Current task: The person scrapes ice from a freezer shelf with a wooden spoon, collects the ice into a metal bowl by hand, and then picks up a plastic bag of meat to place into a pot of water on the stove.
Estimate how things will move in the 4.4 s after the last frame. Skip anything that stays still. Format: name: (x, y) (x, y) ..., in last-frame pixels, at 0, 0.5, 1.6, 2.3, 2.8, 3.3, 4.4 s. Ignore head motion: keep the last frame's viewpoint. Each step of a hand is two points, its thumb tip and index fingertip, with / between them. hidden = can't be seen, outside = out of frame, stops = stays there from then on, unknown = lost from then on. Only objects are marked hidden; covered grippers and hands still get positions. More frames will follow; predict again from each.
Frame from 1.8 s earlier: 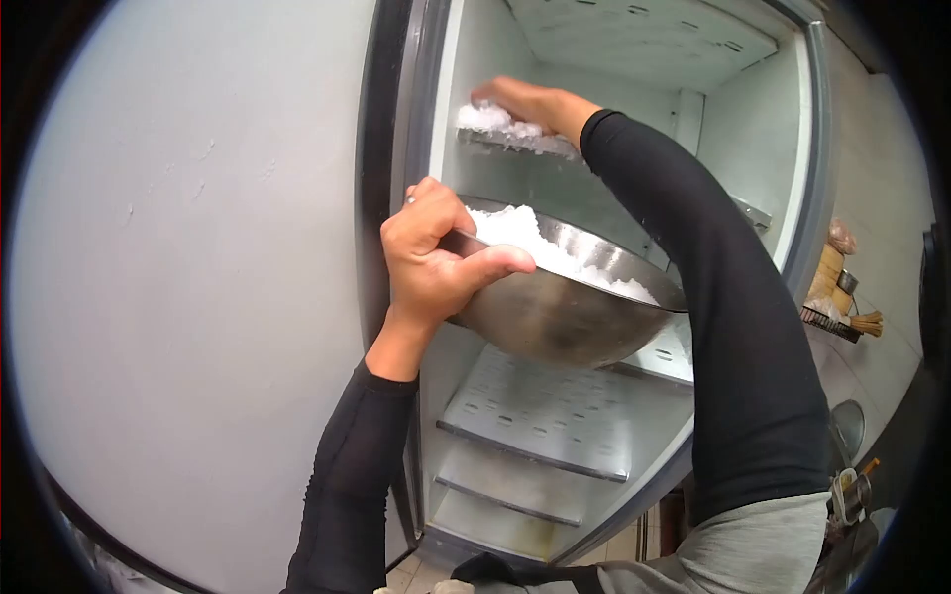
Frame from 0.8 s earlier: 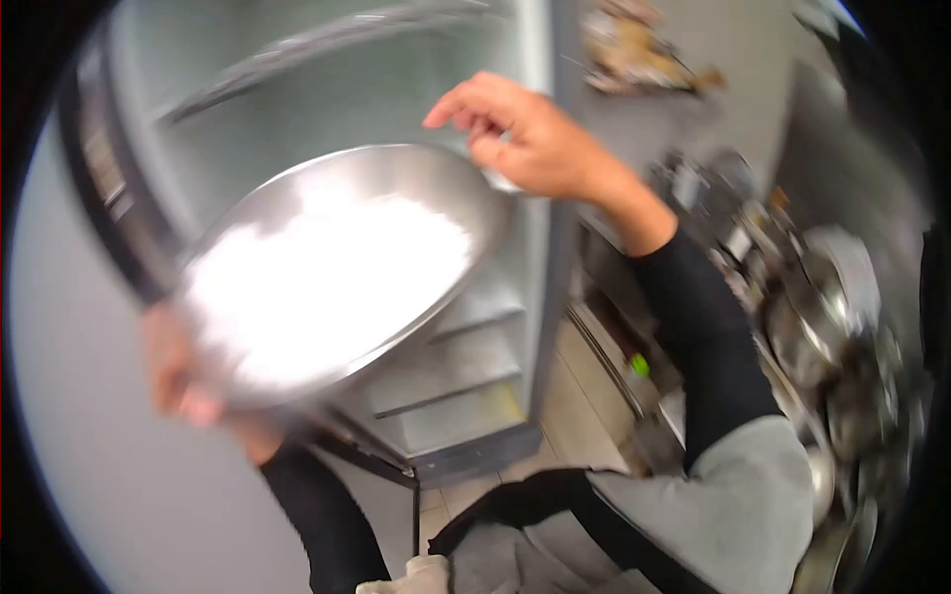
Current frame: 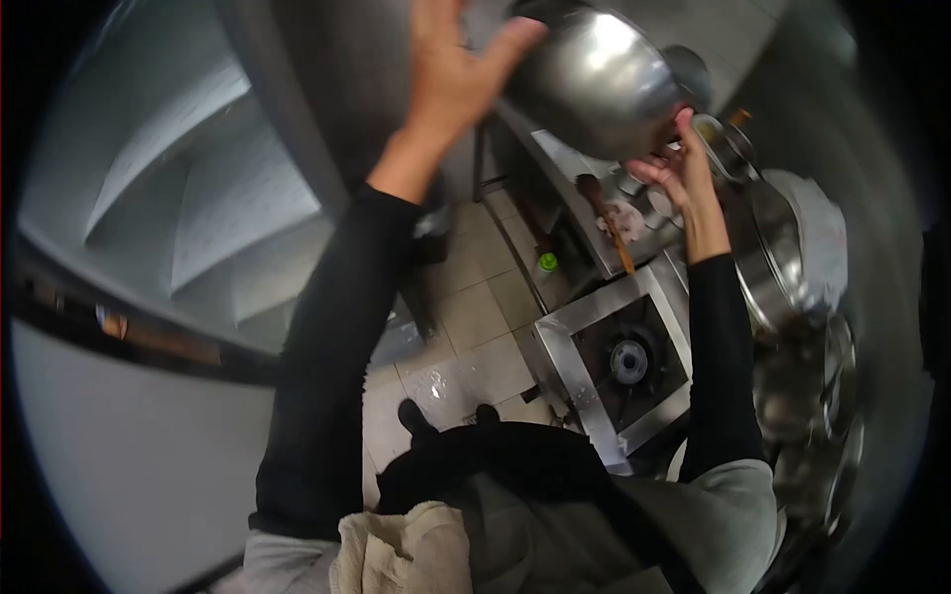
stainless steel bowl: (594, 82) (611, 35) (697, 484) (667, 410) (641, 357) stops
pile of white ice: (503, 143) (575, 146) stops
left hand: (534, 28)/outside (374, 485)/(384, 495) (371, 514)/(371, 501) outside outside unknown
right hand: (687, 112)/(663, 120) (667, 71)/(640, 65) (610, 436)/(612, 436) (459, 451)/(467, 433) (496, 456)/(499, 454) unknown

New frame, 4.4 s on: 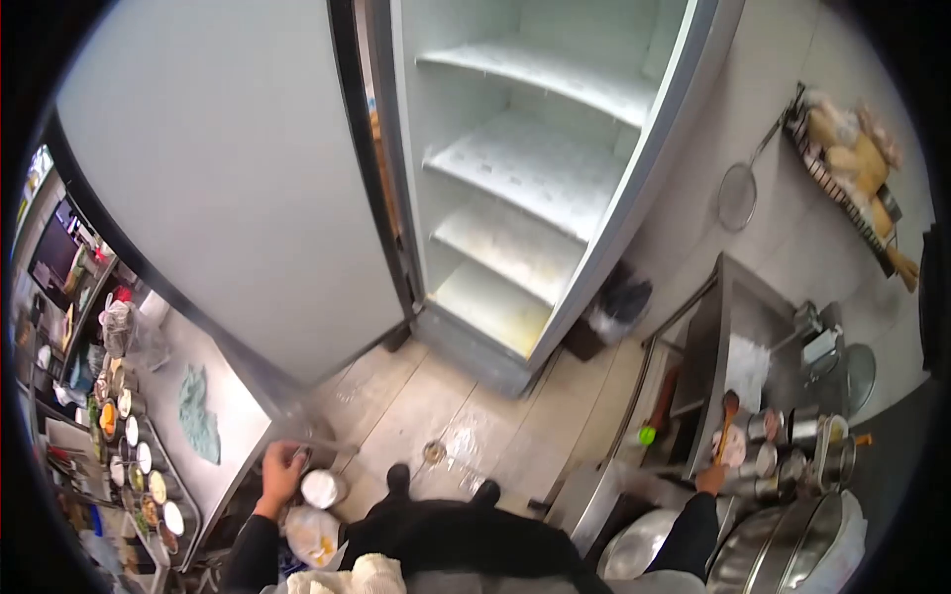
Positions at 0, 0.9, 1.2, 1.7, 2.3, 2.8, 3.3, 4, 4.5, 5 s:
wooden spoon: (724, 431) (500, 180) (460, 180) (565, 192) (535, 114) (459, 244) (468, 252) (455, 255) (462, 241) (530, 271)
grey freezer door: (238, 186) (227, 205) (225, 208) (238, 191) (240, 176) (253, 228) (254, 238) (257, 226) (254, 209) (261, 210)
left hand: (300, 455)/(295, 446) (131, 224)/(132, 219) (132, 229)/(127, 228) (133, 240)/(131, 238) (126, 256)/(126, 258) (126, 240)/(131, 245) (129, 234)/(131, 238) (128, 228)/(135, 232) stops
right hand: (708, 463)/(722, 462) (490, 256)/(505, 259) (468, 220)/(483, 220) (562, 229)/(575, 230) (527, 156)/(535, 160) (475, 299)/(480, 307) (482, 279)/(491, 282) (473, 282)/(482, 281) (454, 281)/(461, 283) (517, 328)/(524, 330)

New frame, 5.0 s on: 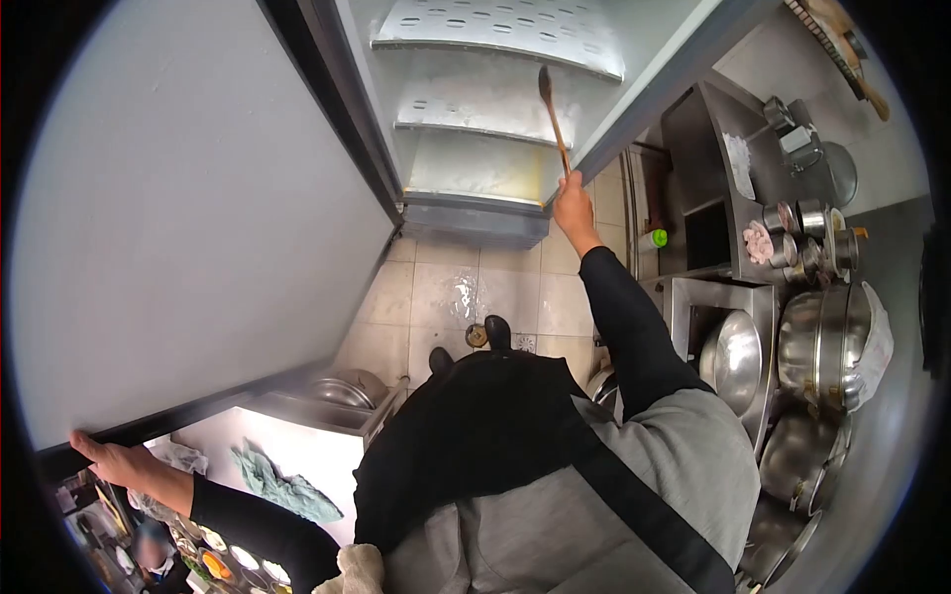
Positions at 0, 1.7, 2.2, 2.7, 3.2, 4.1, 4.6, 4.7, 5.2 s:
wooden spoon: (554, 122) (561, 108) (661, 224) (744, 383) hidden hidden hidden hidden hidden
green cloth: (282, 484) (282, 484) (282, 484) (282, 484) (282, 484) (282, 484) (270, 506) (269, 508) (277, 524)
grey freezer door: (186, 230) (164, 189) (252, 215) (252, 215) (252, 215) (425, 179) (480, 130) stops
left hand: (73, 432)/(81, 416) (90, 419)/(79, 439) (288, 490)/(269, 489) (247, 375)/(230, 362) (312, 473)/(283, 471) (282, 480)/(292, 461) (232, 490)/(229, 495) (228, 492)/(226, 495) (250, 482)/(241, 485)
right hand: (561, 187)/(566, 186) (563, 148)/(566, 147) (553, 205)/(554, 201) (721, 430)/(730, 424) (743, 356)/(758, 342) (481, 394)/(479, 375) (519, 315)/(521, 289) (484, 312)/(482, 295) (115, 377)/(112, 366)

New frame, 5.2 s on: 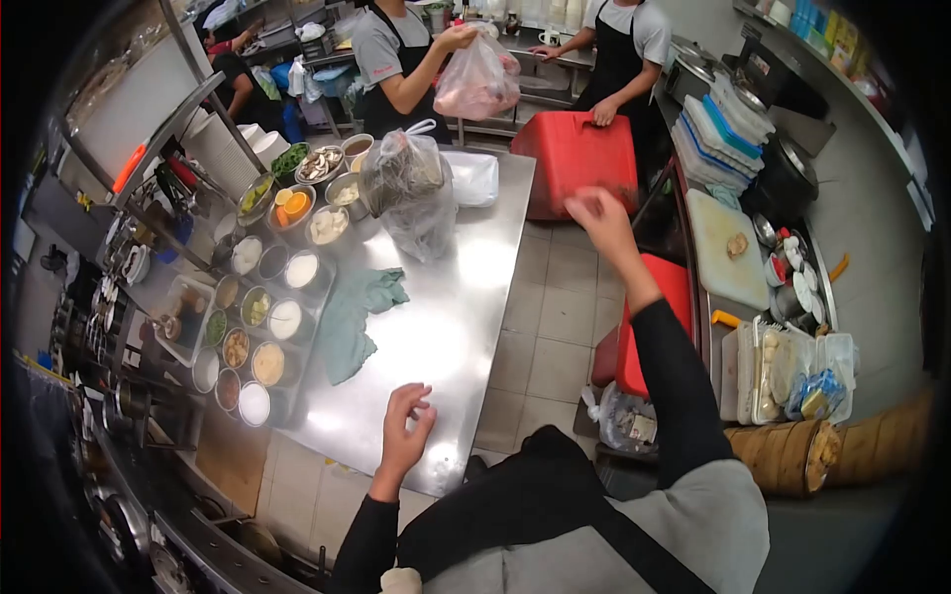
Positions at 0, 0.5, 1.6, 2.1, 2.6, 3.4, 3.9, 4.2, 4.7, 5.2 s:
large plastic bag of meat: (477, 77) (492, 115) (444, 299) (390, 325) (382, 333) (382, 333) (382, 333) hidden hidden hidden
smaller plastic bag of meat: hidden (557, 69) (557, 69) (537, 161) (545, 185) (484, 348) (254, 573) outside hidden hidden
left hand: (431, 410)/(426, 390) (453, 423)/(441, 415) (486, 355)/(425, 331) (428, 375)/(385, 371) (473, 392)/(464, 384) outside outside unknown
right hand: (570, 207)/(579, 197) (505, 70)/(531, 59) (423, 300)/(426, 292) (542, 133)/(560, 124) (559, 142)/(560, 136) (427, 439)/(369, 373) (157, 588)/(157, 587) unknown

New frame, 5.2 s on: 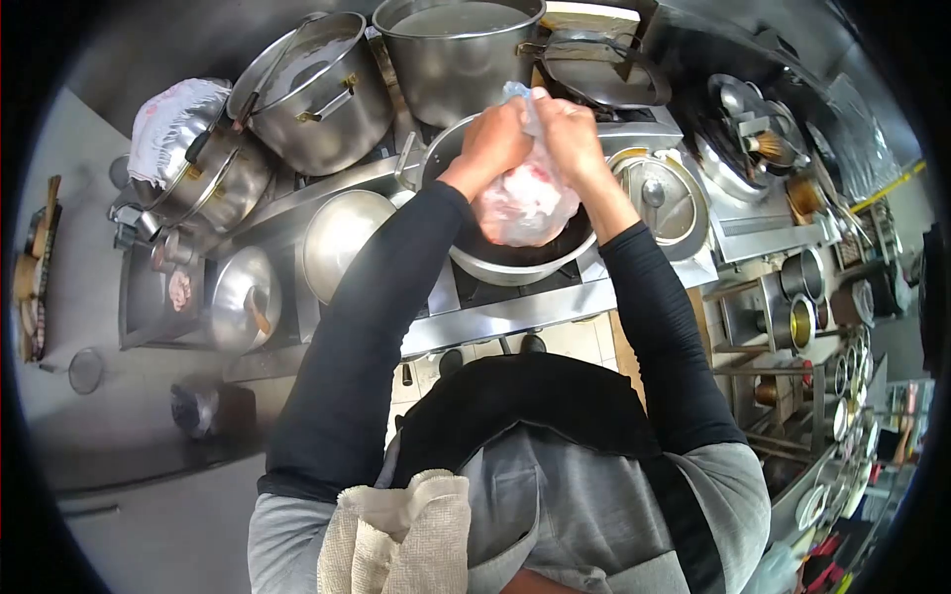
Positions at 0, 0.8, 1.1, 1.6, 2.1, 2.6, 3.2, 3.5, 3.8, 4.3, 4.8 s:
smaller plastic bag of meat: (525, 190) (525, 172) (507, 165) (522, 187) (495, 180) (504, 195) (506, 202) (505, 196) (492, 179) (501, 190) (499, 163)
left hand: (526, 131)/(524, 116) (513, 121)/(521, 121) (494, 108)/(505, 110) (523, 137)/(526, 139) (488, 114)/(489, 114) (521, 115)/(516, 113) (492, 165)/(483, 171) (494, 109)/(502, 132) (466, 104)/(476, 119) (484, 163)/(476, 157) (518, 69)/(518, 74)
right hand: (537, 91)/(529, 117) (537, 156)/(549, 141) (502, 181)/(517, 181) (544, 183)/(539, 172) (540, 203)/(539, 193) (509, 172)/(515, 185) (494, 127)/(494, 135) (515, 186)/(541, 163) (512, 171)/(516, 166) (491, 111)/(486, 118) (489, 149)/(500, 139)

